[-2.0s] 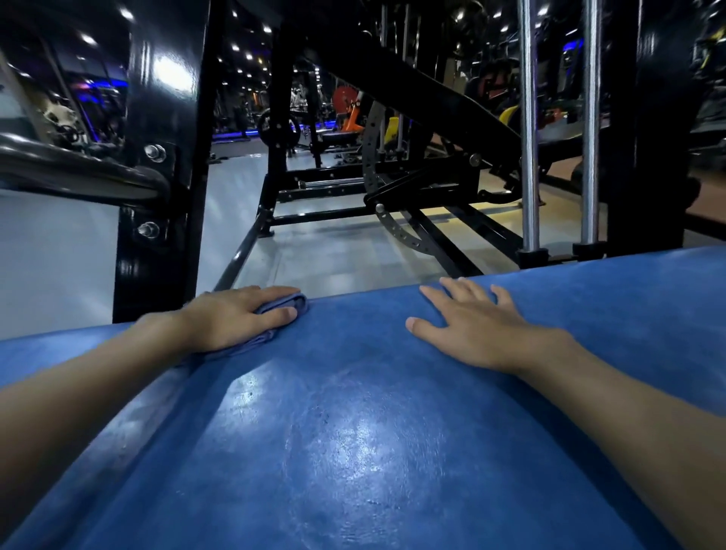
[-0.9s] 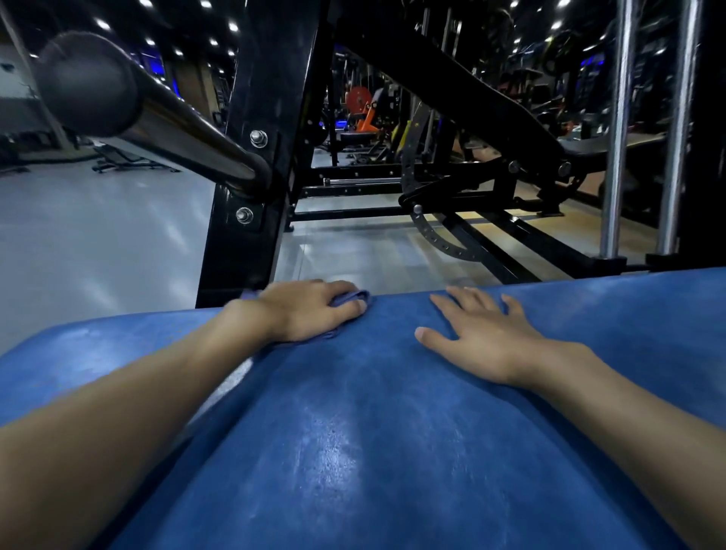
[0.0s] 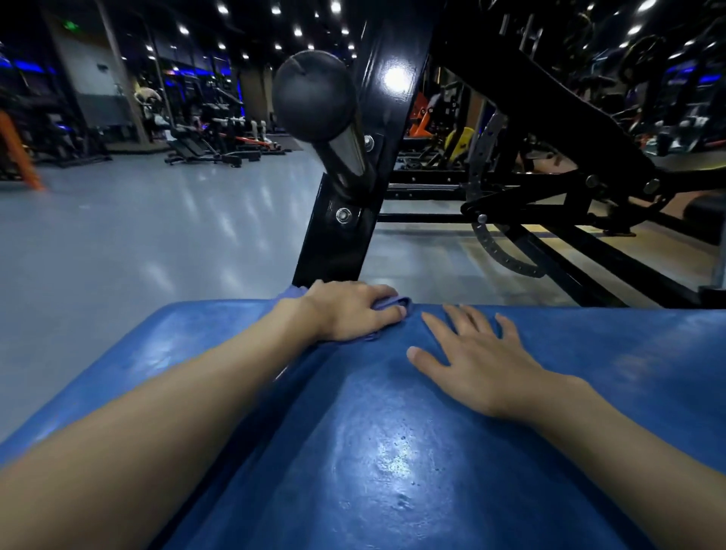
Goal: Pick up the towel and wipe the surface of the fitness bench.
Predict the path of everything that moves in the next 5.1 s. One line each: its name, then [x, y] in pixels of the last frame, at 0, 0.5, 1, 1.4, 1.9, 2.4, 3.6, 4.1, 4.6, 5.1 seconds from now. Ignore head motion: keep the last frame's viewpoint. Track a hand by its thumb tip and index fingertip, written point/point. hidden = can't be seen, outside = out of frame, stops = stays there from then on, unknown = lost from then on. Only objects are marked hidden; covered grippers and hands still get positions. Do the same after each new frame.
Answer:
blue-purple towel: [357, 311] [271, 311] [200, 314] [137, 359] [139, 351] [15, 481] outside [277, 511] [448, 434] outside
left hand: [406, 306]/[399, 302] [314, 299]/[321, 288] [236, 290]/[237, 290] [177, 328]/[174, 316] [173, 325]/[167, 315] [76, 427]/[86, 407] outside [276, 420]/[280, 393] [414, 354]/[463, 286] outside
right hand: [410, 348]/[421, 309] [312, 345]/[331, 309] [263, 347]/[292, 321] [210, 390]/[232, 347] [201, 394]/[229, 346] [209, 387]/[242, 368] outside [374, 429]/[367, 413] [506, 404]/[501, 407] outside

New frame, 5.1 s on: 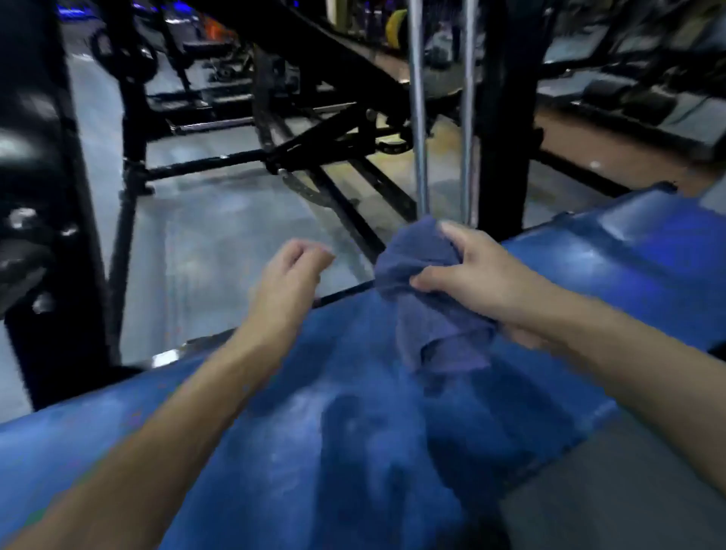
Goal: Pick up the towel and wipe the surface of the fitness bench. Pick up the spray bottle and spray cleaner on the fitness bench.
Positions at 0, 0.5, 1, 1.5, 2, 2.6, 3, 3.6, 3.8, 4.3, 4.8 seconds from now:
blue-purple towel: [433, 297] hidden hidden hidden hidden hidden hidden outside outside outside outside

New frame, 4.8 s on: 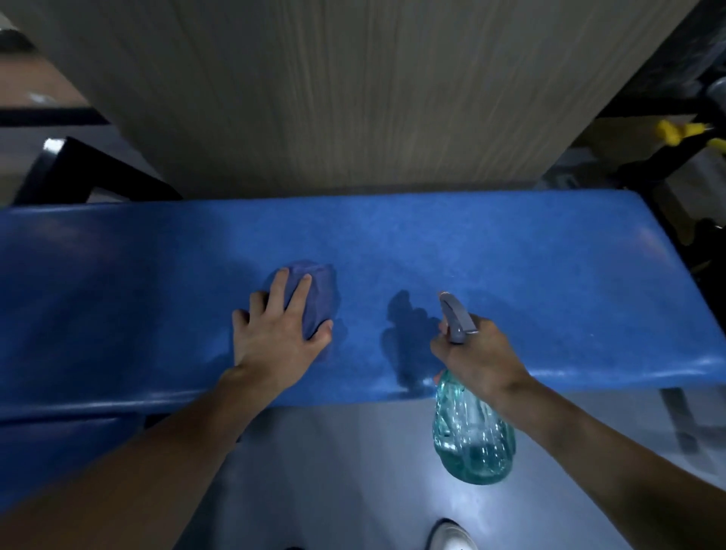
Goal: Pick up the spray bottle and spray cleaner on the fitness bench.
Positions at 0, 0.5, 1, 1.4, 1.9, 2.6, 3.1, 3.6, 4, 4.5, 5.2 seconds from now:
blue-purple towel: [309, 298] [212, 322] [91, 380] [8, 434] outside outside outside outside hidden hidden hidden
translucent green spray bottle: [471, 408] [370, 389] [247, 380] [151, 377] [79, 426] outside outside outside outside hidden hidden
left hand: [325, 323]/[298, 280] [226, 347]/[204, 310] [108, 405]/[85, 369] [30, 453]/[3, 423] outside outside outside outside unknown
right hand: [438, 337]/[438, 335] [318, 321]/[315, 305] [172, 338]/[163, 323] [56, 348]/[72, 343] outside outside outside outside unknown

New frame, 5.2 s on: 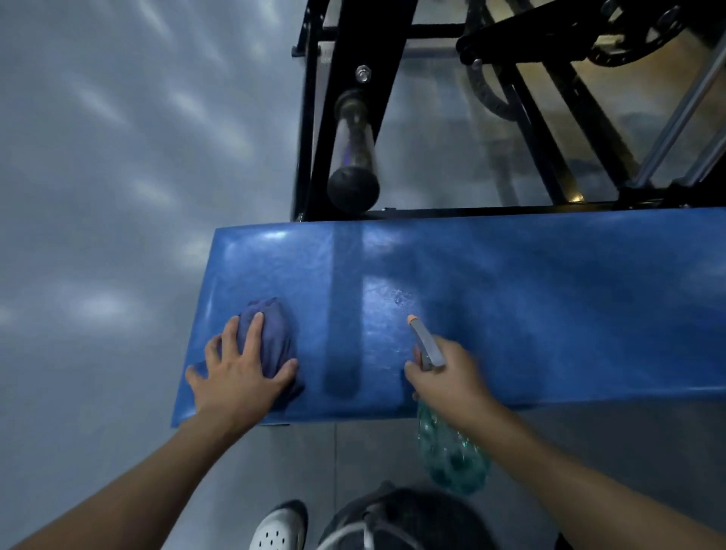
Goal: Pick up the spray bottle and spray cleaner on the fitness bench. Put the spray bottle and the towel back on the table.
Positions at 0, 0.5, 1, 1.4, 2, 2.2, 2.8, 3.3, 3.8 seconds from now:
blue-purple towel: [265, 340] [226, 355] [327, 350] outside hidden hidden hidden hidden hidden
translucent green spray bottle: [448, 425] [350, 402] [430, 379] outside hidden hidden hidden hidden hidden
left hand: [295, 357]/[255, 313] [256, 368]/[218, 327] [342, 352]/[327, 304] outside unknown
right hand: [409, 364]/[416, 367] [302, 343]/[315, 352] [404, 310]/[419, 321] outside unknown

